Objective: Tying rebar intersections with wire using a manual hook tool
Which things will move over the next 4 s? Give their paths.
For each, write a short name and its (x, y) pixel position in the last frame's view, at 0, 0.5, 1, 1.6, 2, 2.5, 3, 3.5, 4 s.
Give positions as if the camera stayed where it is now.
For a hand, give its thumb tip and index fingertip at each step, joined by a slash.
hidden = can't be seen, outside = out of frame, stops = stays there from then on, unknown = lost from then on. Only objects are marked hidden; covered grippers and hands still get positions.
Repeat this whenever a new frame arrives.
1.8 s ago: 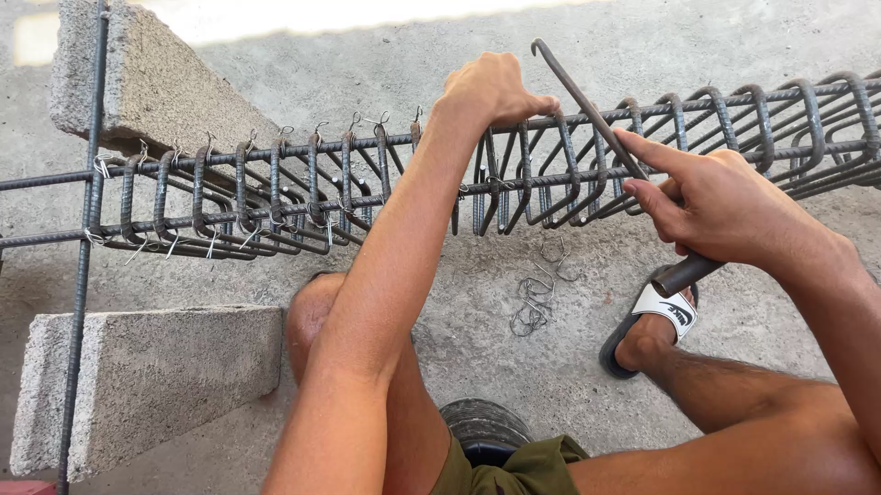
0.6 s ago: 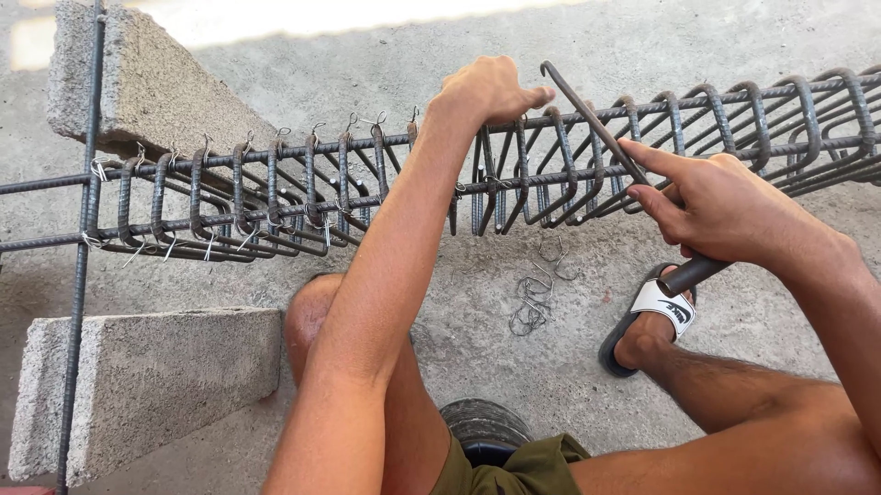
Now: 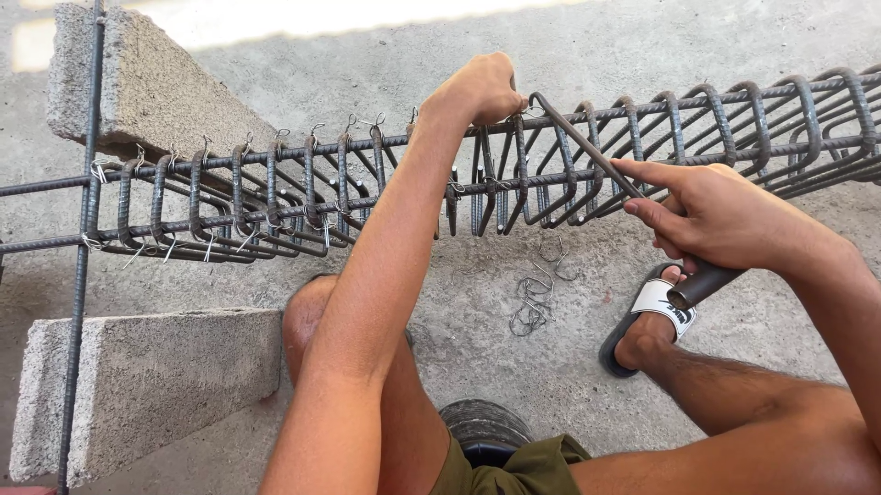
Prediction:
metal rebar tying hook: (617, 177) (621, 184) (620, 188) (621, 173) (625, 164) (626, 164) (624, 215) (602, 260) (585, 242)
left hand: (526, 104)/(507, 107) (507, 96)/(509, 101) (503, 101)/(507, 101) (514, 102)/(510, 105) (511, 80)/(497, 94) unknown
right hand: (639, 210)/(613, 177) (640, 219)/(611, 179) (635, 219)/(603, 178) (645, 205)/(624, 171) (650, 198)/(631, 158) (651, 196)/(631, 153) (662, 279)/(639, 216) (627, 298)/(605, 250) (591, 284)/(584, 228)

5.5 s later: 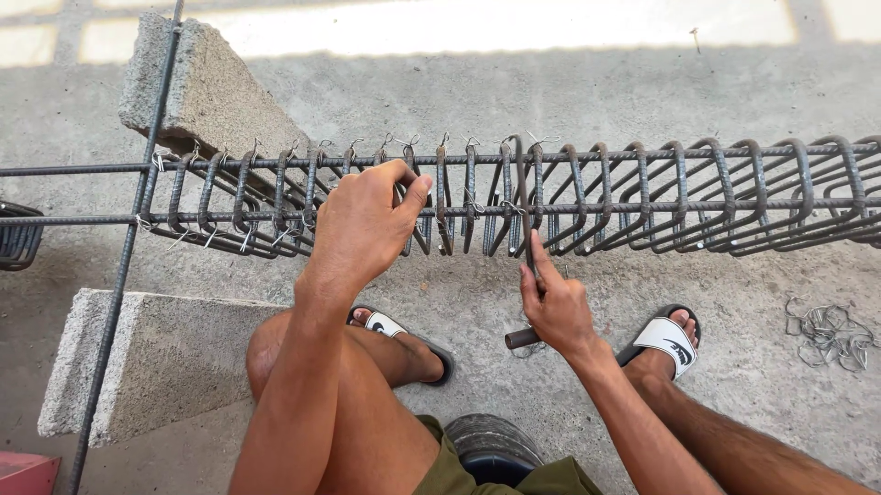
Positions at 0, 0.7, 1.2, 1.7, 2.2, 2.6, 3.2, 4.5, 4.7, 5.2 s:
metal rebar tying hook: (527, 241) (532, 237) (635, 190) (795, 237) (712, 201) (665, 212) (658, 202) (694, 197) (705, 198) (686, 157)
small bunch of tie wires: hidden hidden hidden hidden hidden (533, 334) (538, 332) (552, 326) (546, 316) (560, 286)
left hand: (429, 181)/(418, 208) (426, 179)/(416, 207) (430, 181)/(417, 200) (505, 299)/(483, 305) (533, 331)/(526, 328) (526, 340)/(526, 340) (530, 348)/(526, 346) (548, 342)/(541, 337) (541, 325)/(529, 320) (544, 299)/(540, 286)
right hand: (525, 268)/(530, 231) (529, 266)/(532, 228) (611, 212)/(628, 169) (763, 242)/(785, 184) (684, 239)/(696, 177) (662, 260)/(669, 209) (652, 252)/(660, 198) (672, 217)/(679, 180) (684, 213)/(691, 181) (666, 178)/(675, 145)

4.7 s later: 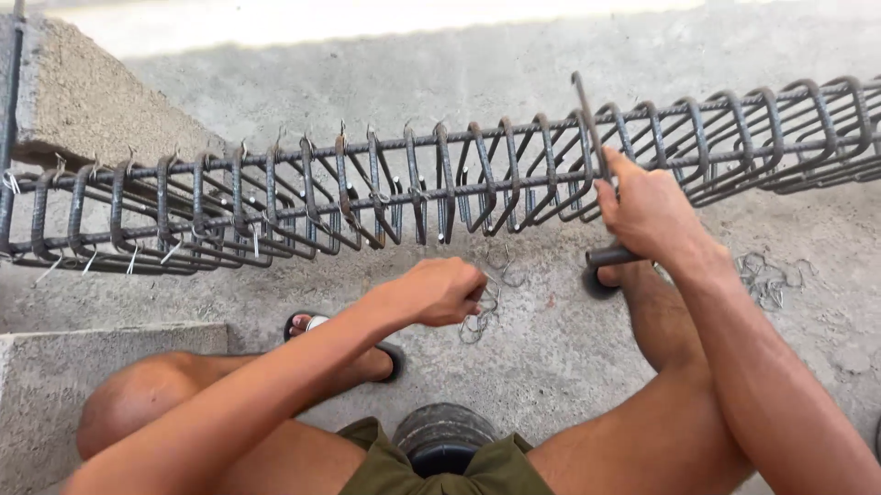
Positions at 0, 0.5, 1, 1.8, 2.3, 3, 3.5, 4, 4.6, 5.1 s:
metal rebar tying hook: (602, 165) (577, 125) (565, 126) (561, 103) stops
small bunch of tie wires: (482, 300) (485, 268) (524, 292) (511, 182) (535, 174) (533, 148) (532, 151) (535, 144) (539, 159) (522, 197)
left hand: (478, 309)/(466, 306) (470, 284)/(465, 271) (505, 303)/(495, 292) (536, 170)/(536, 191) (539, 157)/(545, 184) (546, 122)/(537, 151) (543, 133)/(530, 170) (551, 128)/(552, 132) (542, 148)/(538, 160) (518, 195)/(498, 218)
right hand: (594, 183)/(599, 151) (574, 150)/(581, 116) (583, 156)/(586, 121) (581, 144)/(561, 129) (546, 180)/(539, 162) (526, 167)/(538, 150) (528, 178)/(537, 159) (531, 170)/(554, 156) (552, 180)/(561, 171) (549, 196)/(541, 195)

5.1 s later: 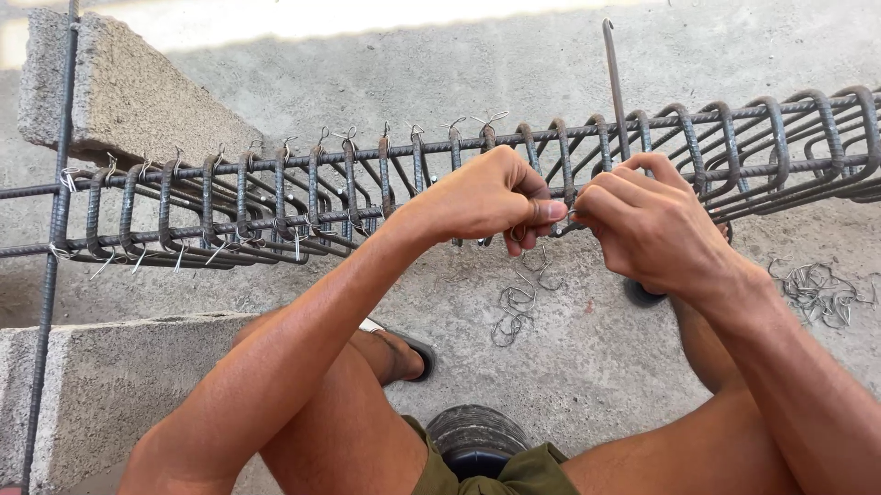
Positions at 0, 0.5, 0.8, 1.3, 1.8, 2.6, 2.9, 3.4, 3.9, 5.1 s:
small bunch of tie wires: (567, 216) (571, 213) (573, 220) (573, 243) (572, 261) (555, 237) (553, 234) (548, 199) (551, 186) (546, 216)
left hand: (564, 215)/(541, 239) (574, 196)/(552, 232) (583, 208)/(550, 251) (583, 239)/(535, 269) (572, 254)/(546, 279) (555, 223)/(530, 260) (551, 222)/(538, 240) (537, 181)/(541, 221) (542, 190)/(553, 182) (545, 196)/(534, 235)
right hand: (595, 214)/(589, 215) (578, 232)/(562, 239) (587, 233)/(571, 263) (590, 260)/(605, 291) (591, 270)/(581, 293) (567, 249)/(582, 281) (574, 237)/(583, 276) (561, 214)/(584, 229) (574, 204)/(593, 229) (558, 220)/(570, 216)

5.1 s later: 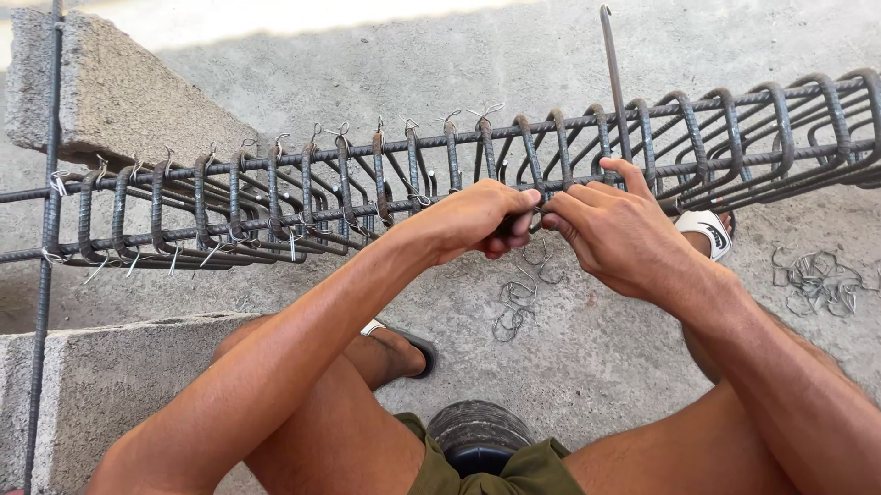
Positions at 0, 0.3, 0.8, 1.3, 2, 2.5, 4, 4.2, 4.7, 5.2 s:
small bunch of tie wires: (537, 214) (543, 209) (536, 216) (535, 223) (538, 297) (523, 255) (531, 195) (533, 190) (538, 193) (540, 176)
left hand: (535, 195)/(525, 235) (541, 190)/(528, 233) (537, 190)/(509, 231) (537, 204)/(499, 235) (534, 293)/(501, 315) (517, 236)/(502, 280) (502, 179)/(500, 235) (507, 181)/(502, 238) (531, 183)/(497, 232) (557, 156)/(520, 218)
right hand: (549, 219)/(562, 214) (552, 218)/(571, 217) (550, 216)/(572, 220) (542, 222)/(575, 229) (541, 289)/(573, 273) (534, 250)/(563, 245) (564, 192)/(571, 201) (585, 183)/(576, 199) (561, 208)/(565, 195) (574, 194)/(582, 211)

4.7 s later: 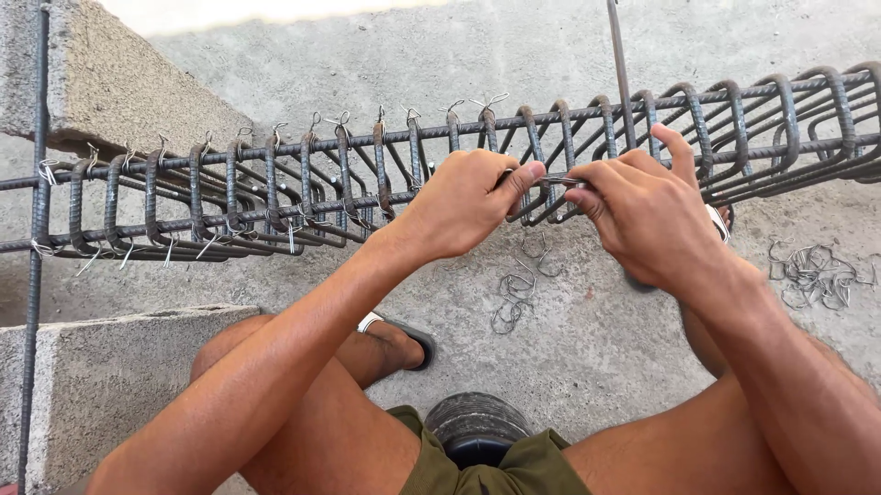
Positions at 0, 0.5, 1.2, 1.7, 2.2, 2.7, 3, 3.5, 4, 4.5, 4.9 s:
small bunch of tie wires: (548, 179) (550, 161) (575, 145) (568, 126) (539, 91) (540, 82) (513, 79) (527, 91) (448, 135) (441, 119) (442, 116)
bent tie wire piece: hidden hidden hidden hidden (572, 129) (571, 129) (568, 134) (564, 138) (584, 157) (491, 177) (498, 167)
left hand: (541, 167)/(505, 219) (570, 139)/(529, 204) (605, 150)/(584, 165) (591, 108)/(604, 132) (550, 66)/(579, 96) (561, 60)/(574, 107) (537, 74)/(545, 106) (548, 90)/(525, 135) (461, 139)/(445, 173) (451, 128)/(426, 157) (451, 125)/(428, 163)
right hand: (571, 195)/(574, 182) (584, 181)/(591, 198) (606, 179)/(600, 164) (596, 172)/(593, 172) (579, 173)/(569, 171) (581, 174)/(572, 168) (584, 168)/(579, 168) (578, 181)/(574, 182) (592, 170)/(583, 159) (502, 209)/(490, 171) (499, 213)/(491, 171)

